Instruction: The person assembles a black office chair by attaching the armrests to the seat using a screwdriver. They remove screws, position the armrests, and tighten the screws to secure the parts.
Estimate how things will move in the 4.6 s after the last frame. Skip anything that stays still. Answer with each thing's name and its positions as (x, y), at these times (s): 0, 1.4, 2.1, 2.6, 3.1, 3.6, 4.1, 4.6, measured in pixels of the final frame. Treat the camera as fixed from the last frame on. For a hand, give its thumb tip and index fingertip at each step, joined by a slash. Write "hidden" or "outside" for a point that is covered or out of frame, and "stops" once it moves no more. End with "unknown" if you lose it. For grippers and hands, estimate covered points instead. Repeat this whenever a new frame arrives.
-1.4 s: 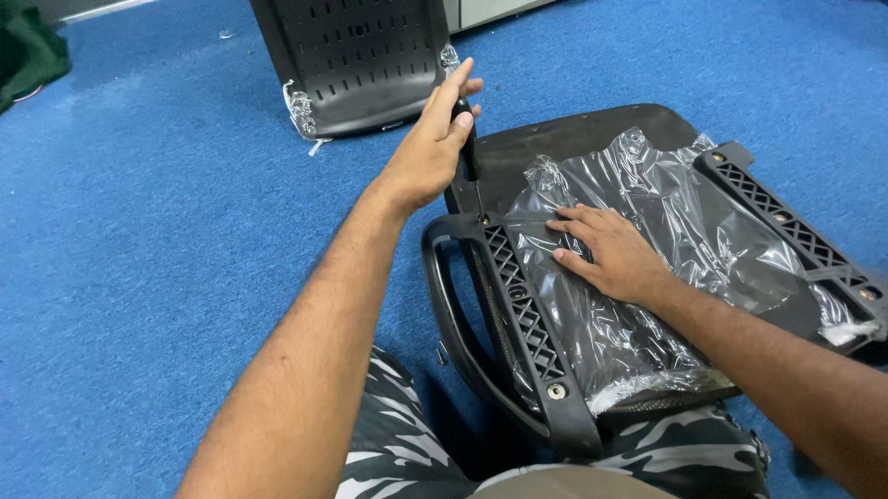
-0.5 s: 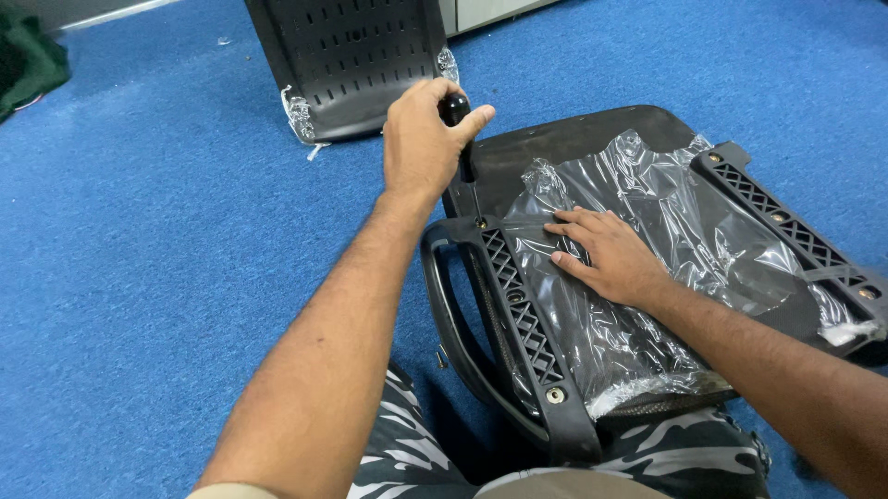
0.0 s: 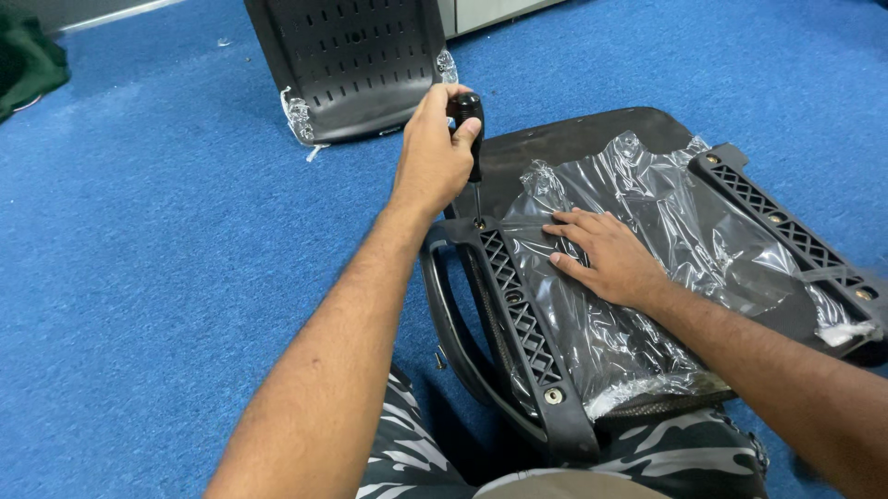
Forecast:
left hand: (477, 121)/(467, 94) (466, 113)/(468, 101) (475, 114)/(480, 74) (477, 118)/(487, 93) (472, 110)/(465, 106) (472, 97)/(476, 84) (484, 118)/(467, 110) (478, 136)/(471, 115)

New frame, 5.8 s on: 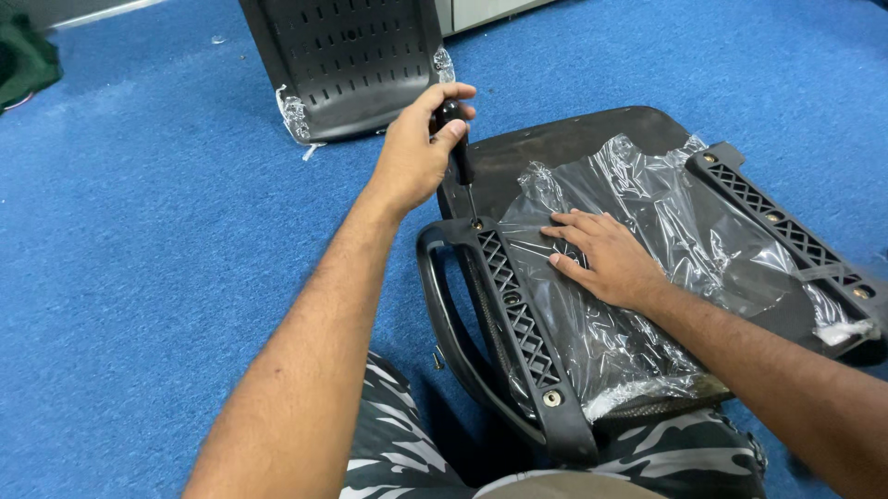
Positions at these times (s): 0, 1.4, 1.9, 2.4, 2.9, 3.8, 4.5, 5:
left hand: (464, 125)/(472, 97) (477, 136)/(462, 113) (467, 136)/(487, 98) (478, 109)/(460, 113) (486, 116)/(464, 123) (475, 97)/(486, 91) (461, 123)/(476, 100) (473, 105)/(472, 79)

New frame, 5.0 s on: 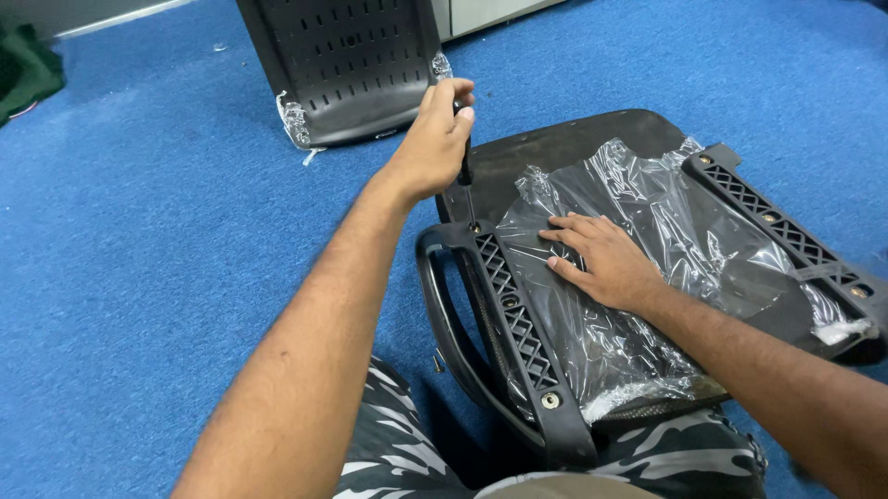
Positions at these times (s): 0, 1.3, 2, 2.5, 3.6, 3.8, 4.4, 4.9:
left hand: (477, 105)/(476, 80) (465, 99)/(460, 90) (460, 97)/(455, 68) (485, 113)/(469, 105) (475, 113)/(443, 91) (461, 114)/(446, 85) (465, 124)/(449, 97) (489, 107)/(478, 82)

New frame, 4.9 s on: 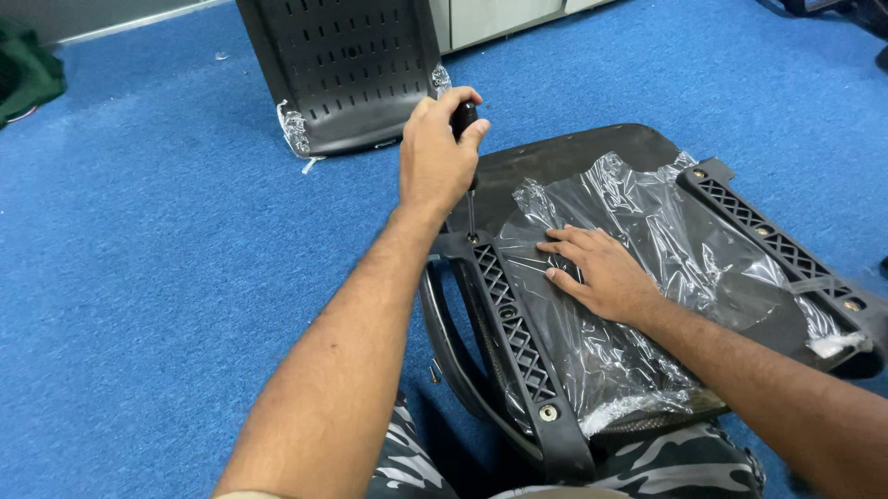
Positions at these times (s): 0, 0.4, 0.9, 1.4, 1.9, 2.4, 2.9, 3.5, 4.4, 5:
black-handled screwdriver: (472, 169) (456, 171) (451, 177) (552, 207) (524, 176) (518, 165) (505, 176) (510, 176) (512, 169) (505, 169)
black plastic lattice armrest: (502, 345) (502, 345) (502, 345) (502, 345) (528, 365) (521, 370) (520, 365) (511, 366) (504, 363) (506, 360)
left hand: (485, 125)/(475, 101) (454, 107)/(454, 84) (446, 117)/(440, 111) (541, 224)/(546, 210) (508, 266)/(514, 280) (508, 267)/(496, 286) (511, 265)/(496, 287) (511, 260)/(499, 284) stops
right hand: (548, 273)/(543, 247) (547, 274)/(541, 246) (545, 274)/(541, 248) (548, 219)/(530, 203) (514, 184)/(521, 158) (504, 167)/(513, 151) (491, 182)/(498, 166) (496, 175)/(504, 172) (496, 170)/(505, 164) (497, 157)/(506, 136)

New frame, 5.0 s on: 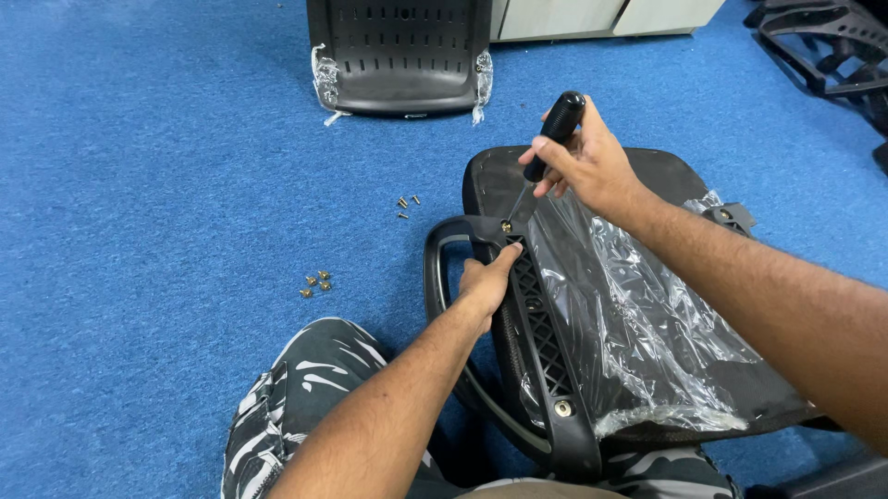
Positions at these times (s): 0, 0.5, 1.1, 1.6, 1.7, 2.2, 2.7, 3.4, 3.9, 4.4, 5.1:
right hand: (540, 141)/(552, 123) (546, 115)/(539, 91) (555, 105)/(557, 75) (537, 107)/(542, 89) (539, 109)/(544, 95) (559, 104)/(552, 87) (538, 106)/(548, 88) (545, 105)/(559, 91) (569, 96)/(555, 82) (543, 101)/(542, 92) (551, 107)/(549, 94)

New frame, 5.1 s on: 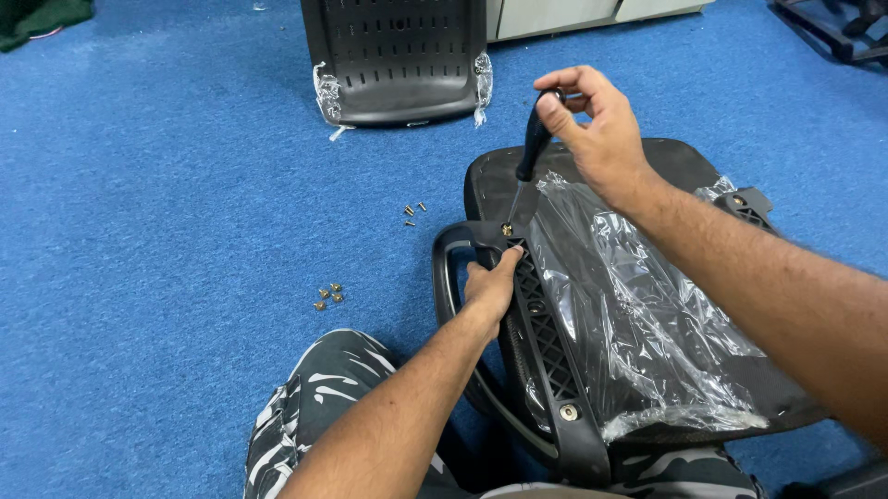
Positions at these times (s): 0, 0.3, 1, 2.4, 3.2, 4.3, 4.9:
black-handled screwdriver: (531, 157) (537, 158) (538, 160) (574, 160) (518, 207) (654, 306) (657, 311)
black plastic lattice armrest: (527, 342) (525, 343) (526, 346) (523, 349) (523, 357) (515, 365) (483, 303)
left hand: (518, 249)/(489, 265) (518, 250)/(488, 268) (518, 253)/(486, 270) (516, 254)/(482, 272) (520, 259)/(488, 280) (531, 258)/(525, 269) (528, 192)/(523, 220)
right hand: (544, 104)/(542, 91) (565, 88)/(544, 84) (552, 105)/(555, 89) (544, 134)/(548, 95) (512, 217)/(517, 211) (587, 307)/(595, 286) (589, 310)/(598, 291)

